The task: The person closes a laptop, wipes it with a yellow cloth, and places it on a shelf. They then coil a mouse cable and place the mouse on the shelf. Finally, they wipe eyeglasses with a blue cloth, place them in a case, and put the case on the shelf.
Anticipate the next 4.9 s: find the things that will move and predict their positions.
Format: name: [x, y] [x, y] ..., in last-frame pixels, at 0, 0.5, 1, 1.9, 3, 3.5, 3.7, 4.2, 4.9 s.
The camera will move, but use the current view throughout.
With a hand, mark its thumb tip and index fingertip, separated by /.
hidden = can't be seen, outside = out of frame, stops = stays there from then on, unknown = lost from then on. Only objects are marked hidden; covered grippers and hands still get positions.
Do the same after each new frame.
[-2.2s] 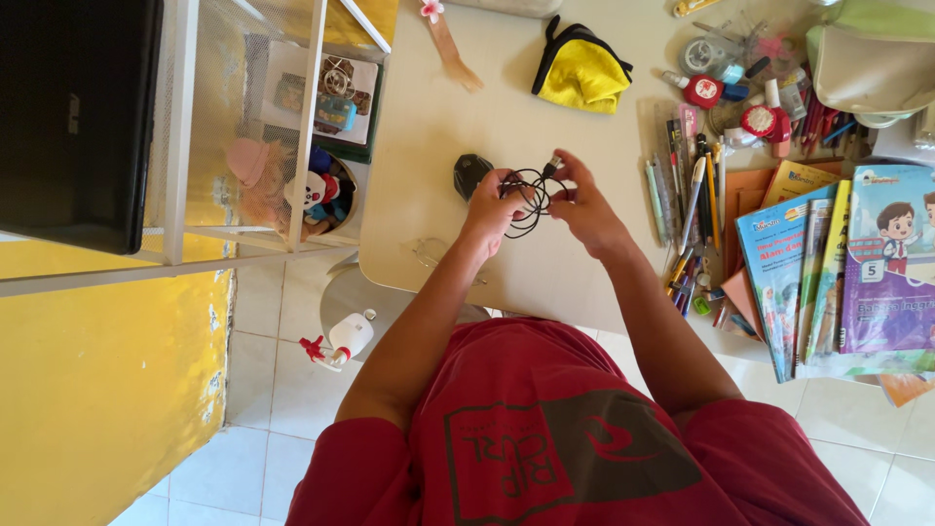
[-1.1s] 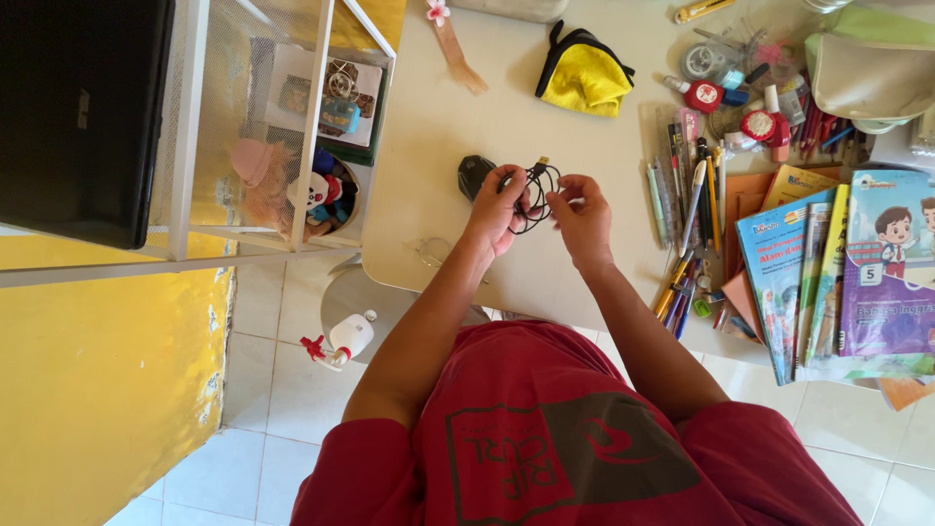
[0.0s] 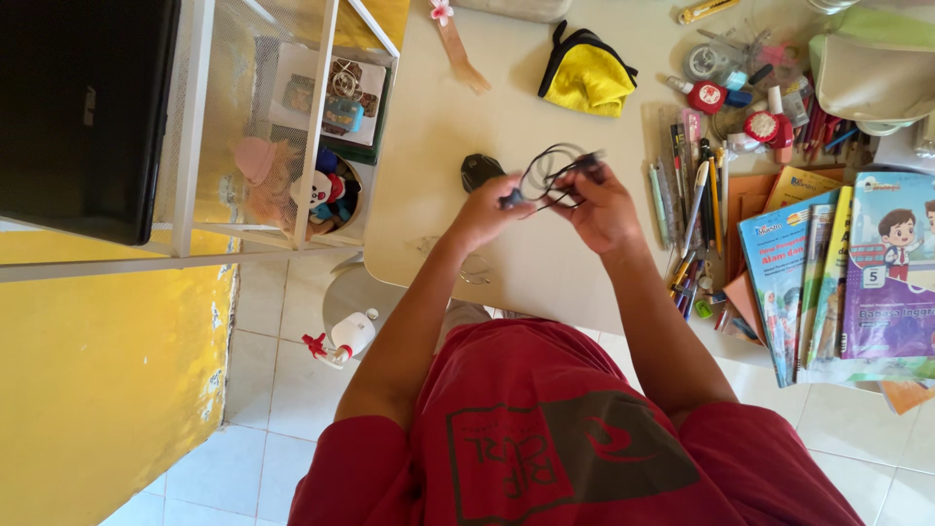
black wired computer mouse: [482, 174] [468, 185] [473, 192] [468, 182] [481, 182] [483, 182] [481, 183] [482, 183] [533, 203]
left hand: [531, 205]/[522, 176] [531, 210]/[526, 194] [542, 230]/[542, 219] [511, 182]/[512, 185] [546, 170]/[552, 190] [542, 160]/[557, 172] [548, 170]/[553, 178] [550, 168]/[547, 147] [545, 150]/[555, 155]
right hand: [581, 177]/[582, 168] [624, 178]/[649, 153] [577, 183]/[575, 161] [611, 141]/[594, 139] [578, 184]/[572, 174] [562, 203]/[569, 189] [580, 191]/[581, 189] [631, 166]/[629, 169] [634, 163]/[635, 163]

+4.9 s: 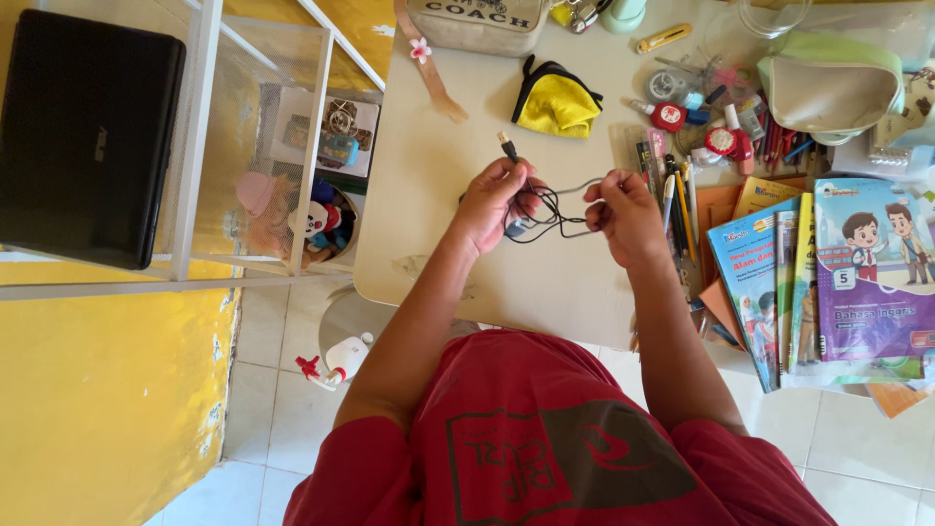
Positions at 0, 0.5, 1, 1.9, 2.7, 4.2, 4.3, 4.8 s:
black wired computer mouse: [514, 219] [517, 225] [476, 204] [506, 221] [473, 216] [523, 238] stops
left hand: [521, 169]/[531, 173] [538, 202]/[546, 193] [538, 206]/[537, 202] [488, 197]/[486, 197] [541, 232]/[554, 214] [521, 249]/[527, 242] [506, 239]/[513, 234] [528, 245]/[517, 238]
right hand: [606, 176]/[607, 177] [598, 190]/[587, 181] [587, 227]/[578, 229] [641, 194]/[633, 197] [559, 210]/[553, 195] [600, 218]/[597, 211] [607, 221]/[605, 212] [596, 216]/[594, 208]

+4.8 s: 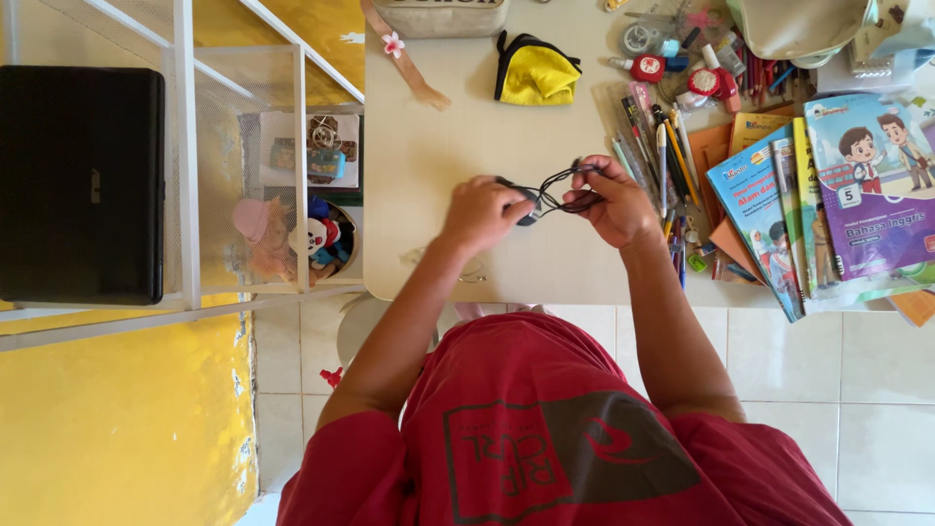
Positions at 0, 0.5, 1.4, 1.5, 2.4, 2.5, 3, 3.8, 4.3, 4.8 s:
black wired computer mouse: [522, 202] [516, 208] [522, 211] [525, 213] [489, 195] [532, 208] [527, 198] [527, 208] [526, 203] [525, 189]
left hand: [529, 213]/[516, 208] [524, 213]/[519, 214] [544, 161]/[554, 157] [555, 168]/[563, 164] [554, 187]/[557, 177] [545, 173]/[543, 167] [527, 161]/[531, 162] [557, 188]/[560, 187] [526, 166]/[532, 170] [518, 165]/[521, 167]
right hand: [591, 173]/[587, 165] [573, 185]/[568, 168] [566, 192]/[567, 176] [569, 186]/[574, 175] [604, 154]/[596, 155] [619, 148]/[615, 152] [667, 144]/[651, 152] [586, 170]/[585, 160] [653, 161]/[644, 143] [634, 184]/[629, 191]

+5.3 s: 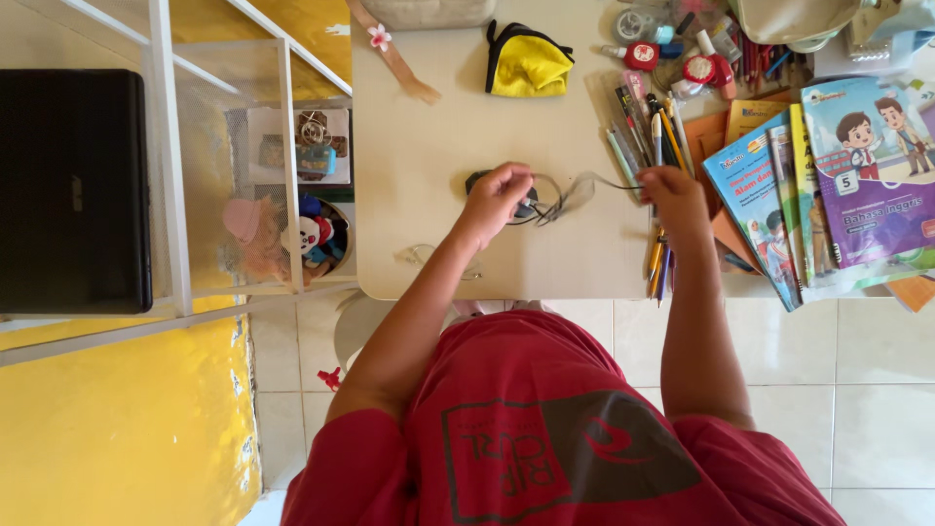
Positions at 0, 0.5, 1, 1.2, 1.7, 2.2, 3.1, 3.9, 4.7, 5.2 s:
black wired computer mouse: [497, 190] [482, 184] [500, 186] [496, 184] [497, 182] [506, 180] [490, 187] [486, 175] [519, 188] [510, 181]
left hand: [533, 184]/[537, 178] [534, 158]/[543, 164] [438, 147]/[446, 148] [434, 154]/[441, 160] [444, 160]/[448, 164] [485, 166]/[489, 171] [457, 173]/[457, 174] [529, 167]/[537, 164] [522, 168]/[523, 164] [356, 68]/[366, 55]
right hand: [647, 179]/[640, 177] [584, 174]/[587, 175] [670, 172]/[680, 162] [694, 171]/[704, 157] [678, 198]/[673, 193] [513, 190]/[526, 171] [627, 167]/[605, 172] [641, 170]/[624, 177] [592, 173]/[579, 185] [643, 188]/[633, 190]

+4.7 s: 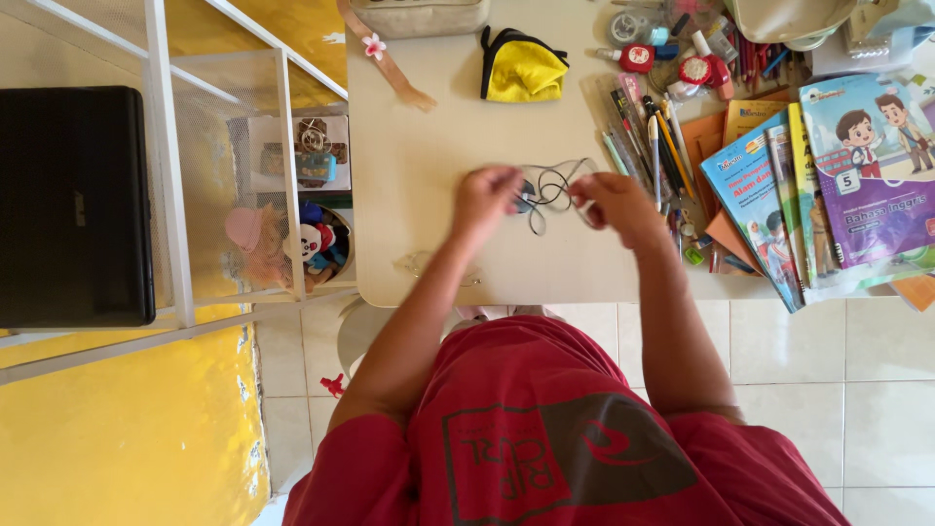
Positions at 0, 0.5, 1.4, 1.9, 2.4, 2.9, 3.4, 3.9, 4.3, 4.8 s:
left hand: [519, 173]/[520, 169] [350, 80]/[360, 67] [579, 145]/[592, 142] [530, 165]/[542, 167] [528, 160]/[541, 159] [493, 130]/[506, 131] [537, 201]/[537, 213] [501, 159]/[530, 162] [525, 203]/[544, 214] [510, 163]/[528, 169]
right hand: [590, 177]/[576, 189] [642, 192]/[632, 194] [622, 160]/[630, 118] [624, 152]/[611, 160] [539, 196]/[537, 188] [527, 223]/[523, 218] [573, 150]/[563, 142] [535, 223]/[535, 209] [558, 208]/[559, 199] [533, 213]/[538, 191]

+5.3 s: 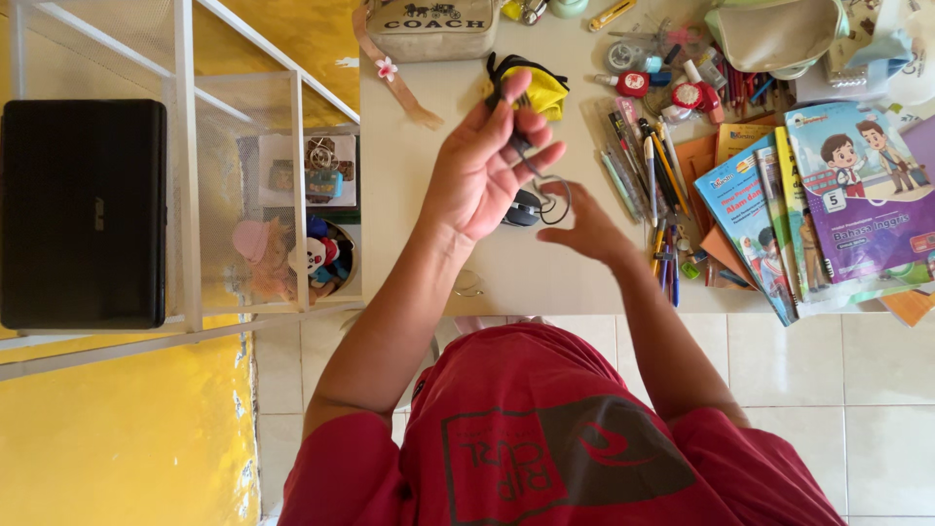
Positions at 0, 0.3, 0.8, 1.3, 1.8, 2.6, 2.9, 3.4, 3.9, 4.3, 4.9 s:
black wired computer mouse: [520, 209] [507, 207] [542, 212] [536, 213] [547, 211] [549, 216] [543, 212] [545, 211] [546, 208] [538, 204] [545, 209]
left hand: [500, 113]/[521, 79] [442, 34]/[466, 24] [450, 85]/[468, 59] [492, 127]/[519, 115] [528, 190]/[536, 190] [515, 171]/[534, 182] [497, 150]/[517, 141] [520, 219]/[512, 222] [512, 171]/[530, 180] [546, 210]/[542, 227] [540, 172]/[544, 183]
right hand: [541, 234]/[543, 189] [550, 206]/[547, 205] [625, 189]/[621, 160] [527, 216]/[522, 210] [551, 158]/[551, 158] [558, 171]/[552, 161] [523, 229]/[529, 217] [573, 172]/[572, 165] [533, 242]/[526, 236] [551, 210]/[546, 199] [565, 204]/[570, 177]

